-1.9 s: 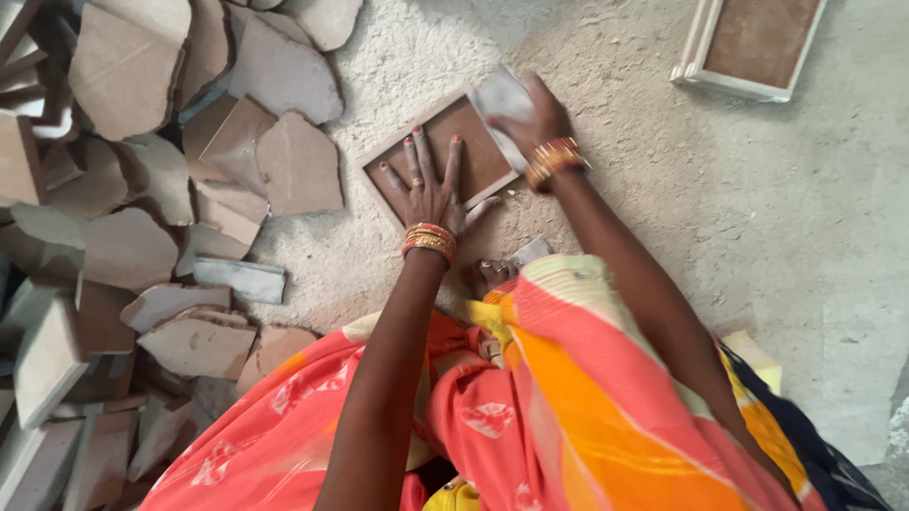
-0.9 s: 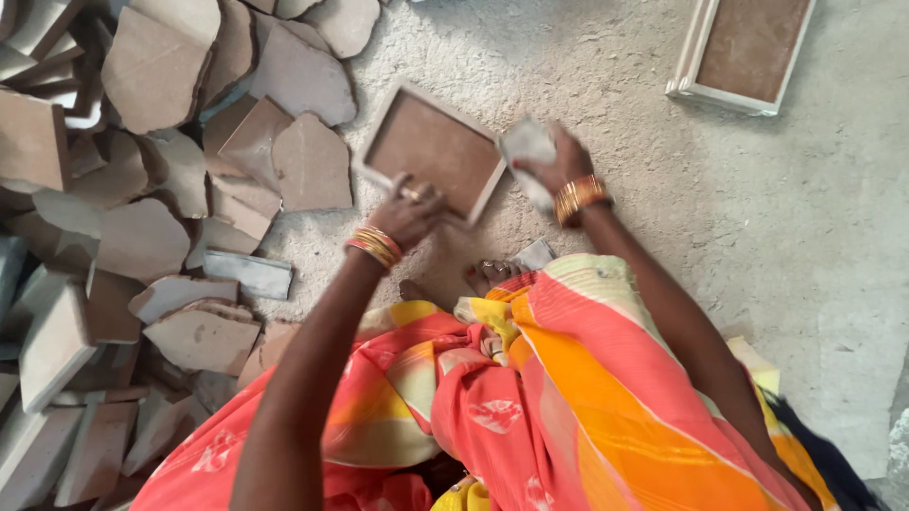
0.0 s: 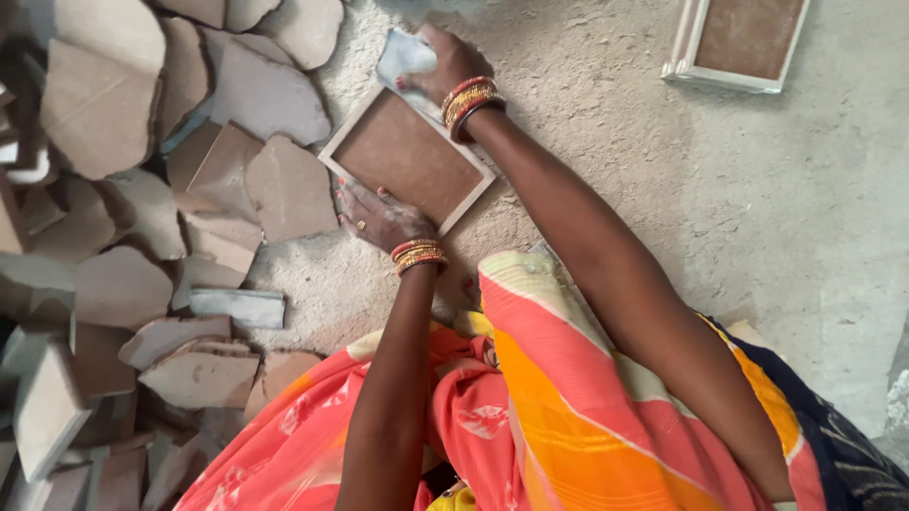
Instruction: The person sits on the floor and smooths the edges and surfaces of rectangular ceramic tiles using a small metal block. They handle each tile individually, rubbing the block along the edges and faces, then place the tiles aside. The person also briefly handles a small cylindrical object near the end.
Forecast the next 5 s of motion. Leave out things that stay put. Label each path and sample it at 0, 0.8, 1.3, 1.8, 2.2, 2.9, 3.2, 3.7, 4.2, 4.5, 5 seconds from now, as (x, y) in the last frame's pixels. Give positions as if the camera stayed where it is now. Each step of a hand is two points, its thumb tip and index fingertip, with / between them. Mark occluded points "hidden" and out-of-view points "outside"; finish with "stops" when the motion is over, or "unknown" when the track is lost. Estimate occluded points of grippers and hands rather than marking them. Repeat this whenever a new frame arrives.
rectangular brown tray tile with pale rim: (406, 160) (406, 165) (403, 161) (407, 161) (404, 159) (415, 204) stops
flat grey sanding block: (408, 68) (418, 89) (491, 182) (428, 83) (541, 192) (608, 266) stops
folded dark grey sanding block: (538, 257) (538, 257) (538, 257) (538, 257) (538, 257) (538, 257) (538, 257) (538, 257) (568, 270) (553, 250) (604, 201)
orange and beige finger guard: hidden hidden hidden hidden hidden hidden hidden hidden (495, 315) (495, 315) (489, 283)
left hand: (383, 190)/(346, 178) (388, 193)/(353, 169) (389, 186)/(355, 161) (388, 184)/(356, 161) (406, 178)/(366, 155) (457, 278)/(450, 278) (458, 370)/(459, 367) (399, 287)/(376, 259) (548, 399)/(551, 381) (553, 389)/(547, 385) (515, 295)/(519, 262)
right hand: (392, 82)/(417, 44) (407, 94)/(433, 55) (484, 174)/(515, 157) (421, 87)/(458, 58) (529, 176)/(562, 152) (561, 297)/(557, 276) (634, 244)/(632, 228) (627, 218)/(617, 202) (574, 208)/(573, 204) (532, 253)/(527, 212) (521, 268)/(506, 246)

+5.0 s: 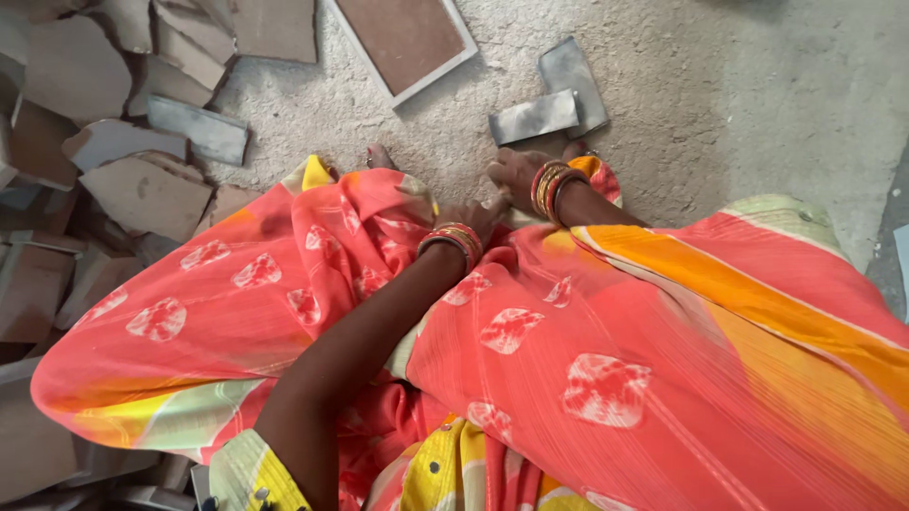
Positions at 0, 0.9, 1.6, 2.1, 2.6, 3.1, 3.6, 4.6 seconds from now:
orange and beige finger guard: (466, 187) (464, 125) (444, 107) (426, 95) (432, 77) (510, 82) (496, 92) (526, 105)
left hand: (493, 229)/(502, 196) (429, 138)/(449, 136) (440, 122)/(438, 115) (434, 117)/(427, 110) (468, 114)/(470, 101) (495, 75)/(482, 64) (503, 90)/(496, 77) (540, 96)/(515, 84)
right hand: (502, 202)/(491, 178) (494, 118)/(488, 102) (547, 50)/(486, 34) (545, 69)/(482, 45) (533, 73)/(493, 44) (531, 73)/(533, 38) (547, 95)/(525, 51) (593, 61)/outside

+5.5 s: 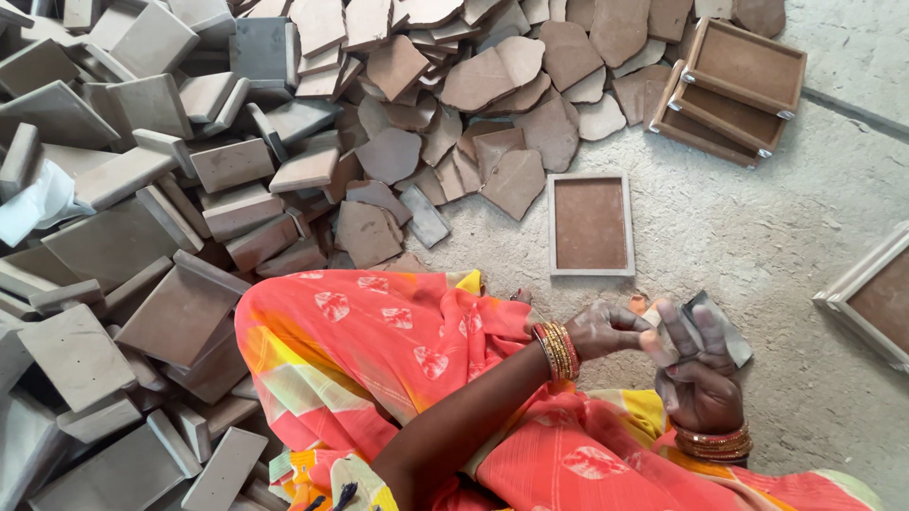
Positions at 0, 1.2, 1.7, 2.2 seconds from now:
orange and beige finger guard: (659, 348) (667, 340) (617, 363) (590, 374)
orange and beige finger guard: (607, 319) (607, 319) (600, 316) (627, 311)
left hand: (646, 346)/(652, 340) (562, 313)/(560, 311) (554, 315)/(557, 316) (575, 325)/(570, 322)
right hand: (679, 371)/(702, 310) (770, 375)/(724, 310) (722, 379)/(660, 326) (680, 365)/(623, 324)

